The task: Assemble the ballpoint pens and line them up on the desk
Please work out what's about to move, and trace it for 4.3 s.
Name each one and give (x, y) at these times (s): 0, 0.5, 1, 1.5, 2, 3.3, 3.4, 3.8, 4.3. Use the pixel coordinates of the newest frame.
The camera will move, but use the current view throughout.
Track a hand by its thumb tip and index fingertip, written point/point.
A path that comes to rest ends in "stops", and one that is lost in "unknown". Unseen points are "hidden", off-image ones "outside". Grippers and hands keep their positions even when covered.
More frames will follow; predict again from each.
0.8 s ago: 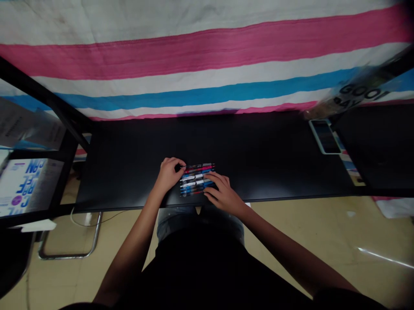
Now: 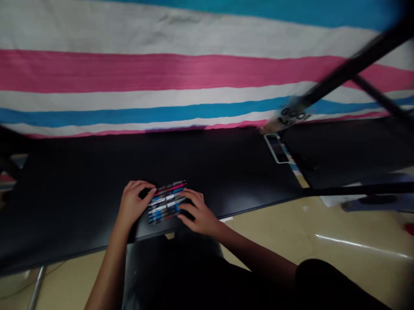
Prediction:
black ballpoint pen: (171, 185) (171, 185) (173, 181) (176, 164) (163, 154) (165, 151) (166, 151) (167, 152) (167, 156)
left hand: (156, 187)/(157, 187) (165, 187)/(165, 187) (167, 185)/(170, 179) (169, 165)/(170, 164) (161, 157)/(161, 156) (163, 156)/(160, 152) (162, 156)/(160, 152) (166, 156)/(162, 152) (165, 160)/(162, 157)
right hand: (182, 215)/(180, 209) (252, 159)/(260, 152) (268, 147)/(272, 143) (180, 161)/(179, 165) (166, 150)/(170, 157) (168, 148)/(167, 148) (169, 149)/(167, 148) (168, 148)/(170, 149) (169, 151)/(173, 154)

